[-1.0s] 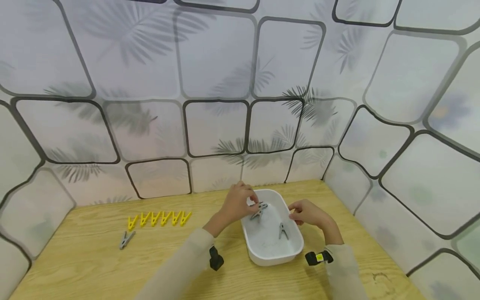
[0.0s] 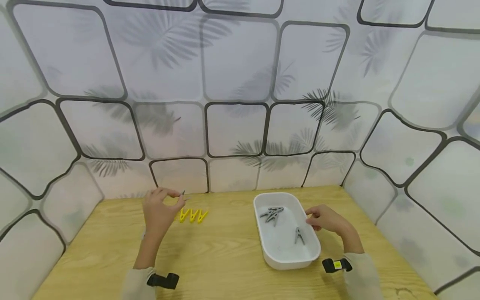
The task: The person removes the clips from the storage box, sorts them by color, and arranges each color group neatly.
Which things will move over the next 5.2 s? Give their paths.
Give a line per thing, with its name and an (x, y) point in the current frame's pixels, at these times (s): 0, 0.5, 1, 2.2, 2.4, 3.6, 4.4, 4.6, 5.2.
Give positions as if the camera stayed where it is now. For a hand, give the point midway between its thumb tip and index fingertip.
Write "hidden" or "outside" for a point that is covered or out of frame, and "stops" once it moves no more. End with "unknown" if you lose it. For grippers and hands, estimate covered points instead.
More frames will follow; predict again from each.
gray clothespin: (181, 194) (162, 208) hidden (163, 226) (163, 227) (159, 231) stops
left hand: (182, 196) (164, 210) (161, 221) (158, 227) (157, 224) (199, 213) (261, 204) (269, 209) (275, 219)

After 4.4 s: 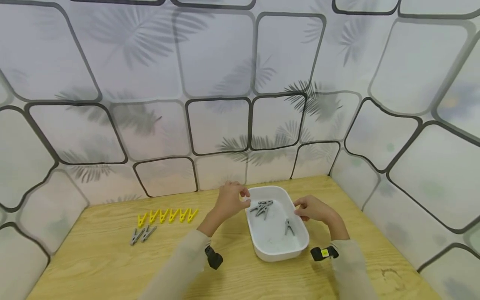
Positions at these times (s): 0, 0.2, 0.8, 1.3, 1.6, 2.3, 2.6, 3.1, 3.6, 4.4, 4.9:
left hand: (249, 200) (257, 204) (264, 213) (264, 212) (263, 210) (264, 213) (264, 216) (262, 218) (262, 217) (259, 217) (261, 214)

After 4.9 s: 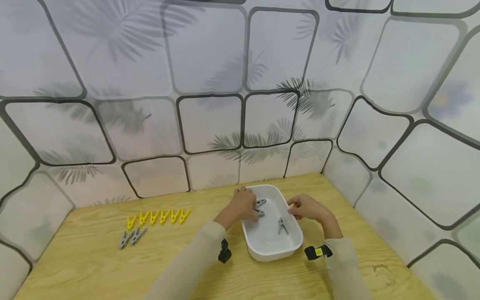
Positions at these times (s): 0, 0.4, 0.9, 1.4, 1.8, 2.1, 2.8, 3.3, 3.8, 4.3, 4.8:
gray clothespin: (259, 212) (253, 201) (232, 189) (177, 190) (139, 204) (130, 217) (142, 229) (145, 227) (146, 226) stops
left hand: (255, 214) (255, 203) (234, 188) (181, 190) (144, 204) (134, 217) (148, 230) (149, 226) (151, 227) (153, 223) (160, 214)

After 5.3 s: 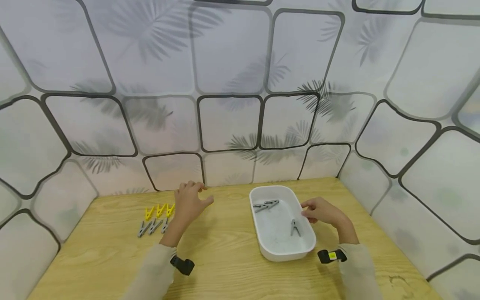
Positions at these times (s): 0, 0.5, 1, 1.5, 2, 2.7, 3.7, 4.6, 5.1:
left hand: (211, 194) (250, 191) (265, 198) (260, 202) (258, 198) stops

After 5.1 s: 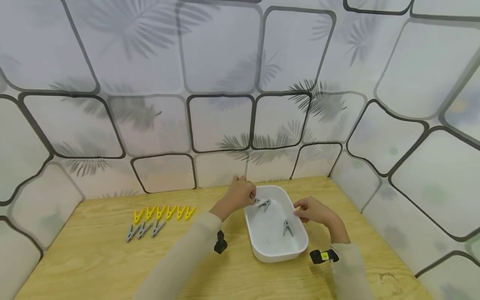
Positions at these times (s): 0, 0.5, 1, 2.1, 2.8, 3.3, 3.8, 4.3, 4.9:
gray clothespin: (256, 201) (252, 194) (232, 184) (164, 212) (166, 225) stops
left hand: (253, 198) (253, 191) (232, 181) (166, 210) (166, 222) (166, 222) (163, 221) (165, 222) (167, 216)

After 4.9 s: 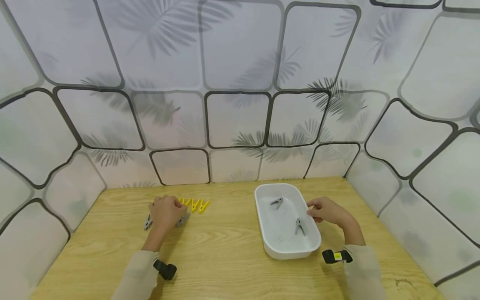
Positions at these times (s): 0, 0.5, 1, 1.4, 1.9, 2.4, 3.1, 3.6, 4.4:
left hand: (183, 208) (208, 193) (256, 185) (276, 196) (277, 201) (275, 201) (278, 202) (273, 201) (273, 203)

